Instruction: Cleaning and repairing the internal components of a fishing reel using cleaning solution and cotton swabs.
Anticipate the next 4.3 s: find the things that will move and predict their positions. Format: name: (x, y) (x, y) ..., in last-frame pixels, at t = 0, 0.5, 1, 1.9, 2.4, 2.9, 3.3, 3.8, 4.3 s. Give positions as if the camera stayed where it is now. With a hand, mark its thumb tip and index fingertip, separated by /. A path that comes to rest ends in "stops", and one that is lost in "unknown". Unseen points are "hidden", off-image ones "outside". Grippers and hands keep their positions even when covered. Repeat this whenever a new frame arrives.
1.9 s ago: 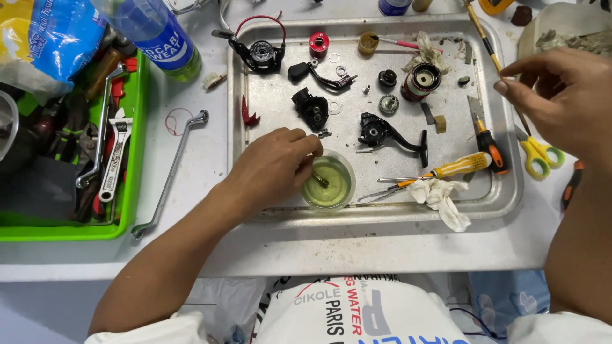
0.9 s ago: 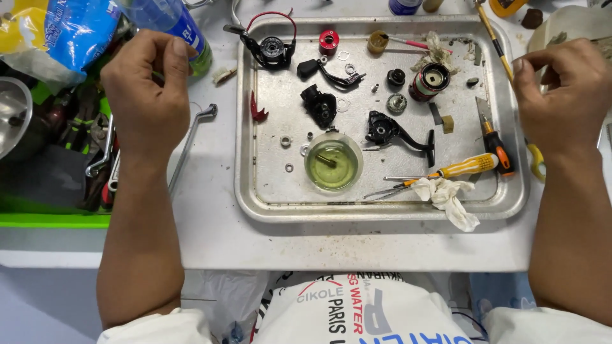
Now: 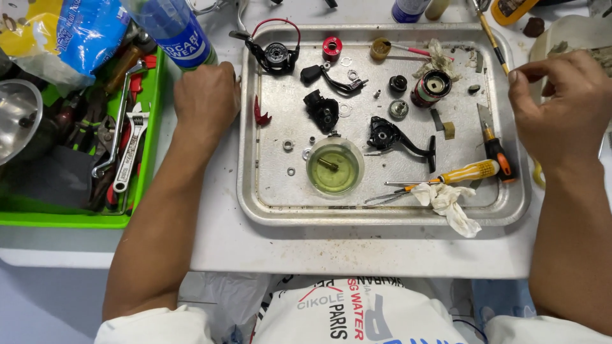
white and pink toothbrush: (223, 85) (221, 90) (186, 139) (383, 161) (367, 178) (369, 175) (371, 181) (367, 180) (363, 175)
left hand: (226, 81)/(222, 83) (217, 113)/(197, 114) (155, 174)/(144, 180) (321, 163)/(312, 162) (321, 167)/(310, 167) (326, 167)/(313, 161) (326, 167)/(314, 156) (328, 167)/(315, 160) (330, 173)/(324, 173)
right hand: (516, 71)/(520, 72) (540, 65)/(545, 68) (480, 88)/(490, 81) (423, 185)/(401, 166) (404, 197)/(381, 176) (395, 194)/(382, 175) (394, 199)/(389, 184) (389, 196)/(383, 181) (393, 193)/(378, 177)

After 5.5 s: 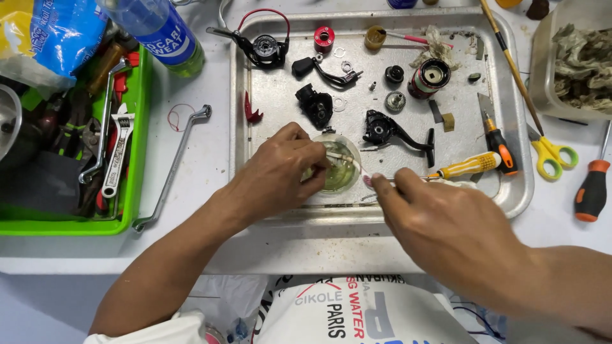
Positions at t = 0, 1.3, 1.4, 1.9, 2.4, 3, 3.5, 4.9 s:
white and pink toothbrush: (367, 179) (371, 185) (360, 183) (376, 176) (364, 178) (370, 178) (382, 182) (384, 176)
left hand: (324, 172)/(318, 172) (322, 171)/(316, 170) (323, 172)/(316, 172) (324, 177)/(318, 172) (327, 175)/(322, 175) (323, 165)/(328, 159) (325, 177)/(325, 176) (328, 174)/(326, 172)
right hand: (391, 201)/(384, 187) (395, 207)/(386, 183) (396, 206)/(371, 179) (388, 197)/(391, 184) (379, 194)/(381, 185) (389, 191)/(388, 181) (405, 211)/(396, 182) (405, 201)/(398, 178)

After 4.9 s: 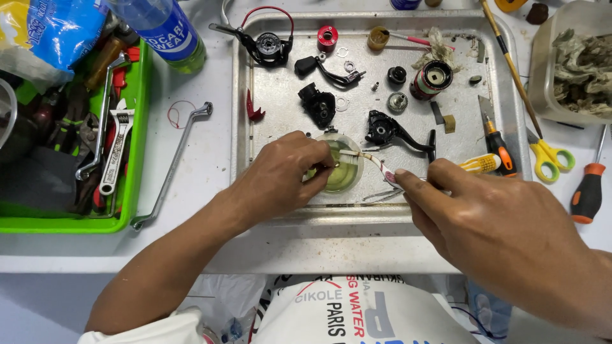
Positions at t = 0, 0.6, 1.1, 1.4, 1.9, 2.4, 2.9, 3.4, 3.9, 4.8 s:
white and pink toothbrush: (388, 175) (367, 181) (387, 174) (374, 184) (367, 182) (386, 177) (376, 181) (368, 183) (374, 189) (381, 178)
right hand: (408, 200)/(402, 177) (397, 206)/(376, 180) (408, 201)/(403, 176) (399, 210)/(386, 181) (391, 201)/(378, 183) (404, 205)/(398, 180) (395, 203)/(389, 182) (391, 200)/(381, 187) (392, 215)/(385, 187) (398, 204)/(391, 179)

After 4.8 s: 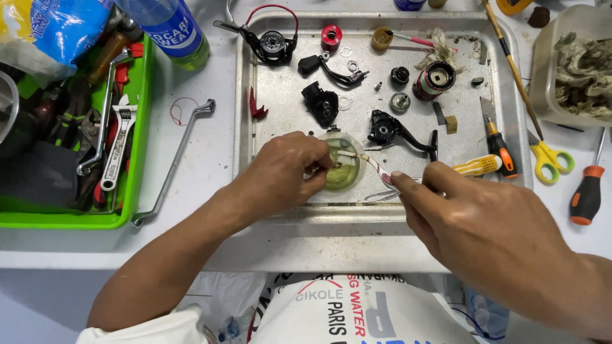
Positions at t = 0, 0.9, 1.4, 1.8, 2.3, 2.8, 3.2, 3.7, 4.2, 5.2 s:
white and pink toothbrush: (385, 177) (383, 171) (412, 165) (407, 161) (374, 142) (391, 156) (384, 181) (376, 181) (378, 186) (386, 179)
brass pinion gear shaft: (335, 165) (339, 165) (339, 150) (339, 158) (351, 168) (329, 150) (334, 161) hidden hidden hidden
left hand: (327, 176)/(327, 174) (328, 169)/(329, 174) (325, 153)/(331, 150) (332, 165)/(335, 155) (352, 179)/(354, 158) (331, 167)/(333, 150) (329, 169)/(323, 164) (330, 165)/(321, 167) (334, 164)/(330, 157) (333, 159)/(332, 156)
right hand: (402, 203)/(395, 178) (397, 190)/(387, 171) (434, 184)/(419, 163) (426, 176)/(413, 165) (364, 173)/(358, 173) (409, 177)/(397, 153) (414, 198)/(396, 183) (406, 207)/(388, 184) (406, 210)/(390, 186) (415, 211)/(397, 180)

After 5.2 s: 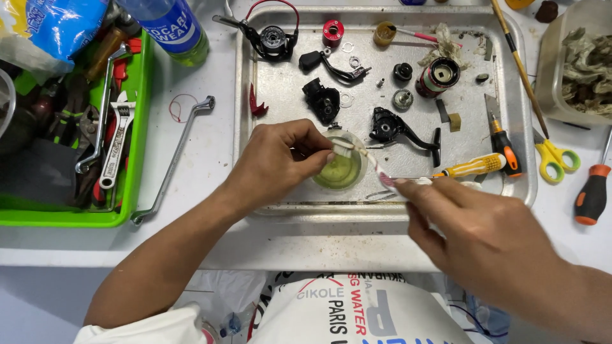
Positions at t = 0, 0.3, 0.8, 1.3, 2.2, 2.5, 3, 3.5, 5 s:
white and pink toothbrush: (385, 179) (374, 182) (370, 188) (384, 180) (410, 180) (407, 181) (398, 186) stops
brass pinion gear shaft: hidden hidden hidden hidden (326, 132) (334, 139) (333, 151) (312, 164) (309, 123)
clear plastic cup of cleaning solution: (338, 161) (338, 161) (338, 161) (338, 161) (338, 161) (338, 161) (342, 174) stops
left hand: (332, 158)/(331, 155) (331, 157)/(324, 164) (332, 157)/(322, 167) (329, 174)/(326, 172) (315, 138)/(325, 130) (321, 144)/(330, 134) (327, 155)/(337, 149) (300, 168)/(309, 161) (301, 126)/(296, 119)
right hand: (415, 212)/(396, 180) (400, 215)/(387, 184) (395, 223)/(381, 191) (412, 211)/(400, 184) (429, 198)/(427, 181) (422, 199)/(420, 181) (416, 201)/(409, 184) (415, 204)/(415, 177) (308, 134)/(312, 125)

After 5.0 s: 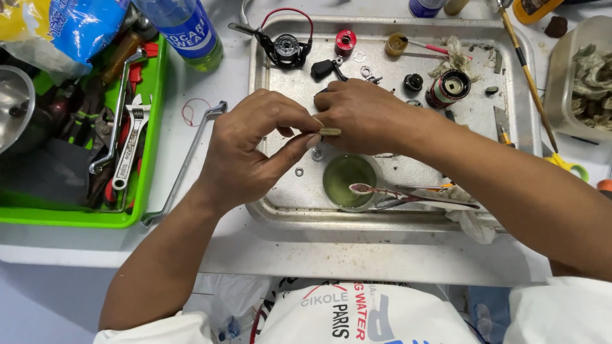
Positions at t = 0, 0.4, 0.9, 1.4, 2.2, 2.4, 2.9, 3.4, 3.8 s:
white and pink toothbrush: (406, 196) (406, 196) (406, 196) (406, 196) (420, 185) (414, 185) (403, 198) (406, 208) (410, 210)
brass pinion gear shaft: (328, 132) (332, 138) (333, 136) (339, 143) (349, 168) (351, 172) (351, 171) (357, 153) (357, 147)
small metal bushing: hidden hidden (378, 151) (370, 165) (359, 183) stops
left hand: (320, 135)/(316, 128) (323, 140)/(319, 133) (325, 140)/(321, 133) (333, 148)/(332, 140) (346, 177)/(334, 176) (346, 177)/(332, 177) (346, 177)/(336, 179) (347, 162)/(342, 157) (347, 153)/(354, 140)
right hand: (319, 141)/(324, 132) (331, 141)/(337, 133) (383, 155)/(371, 147) (356, 177)/(352, 165) (430, 200)/(432, 186) (423, 201)/(422, 184) (415, 217)/(416, 202) (408, 218)/(411, 208) (457, 166)/(461, 157)

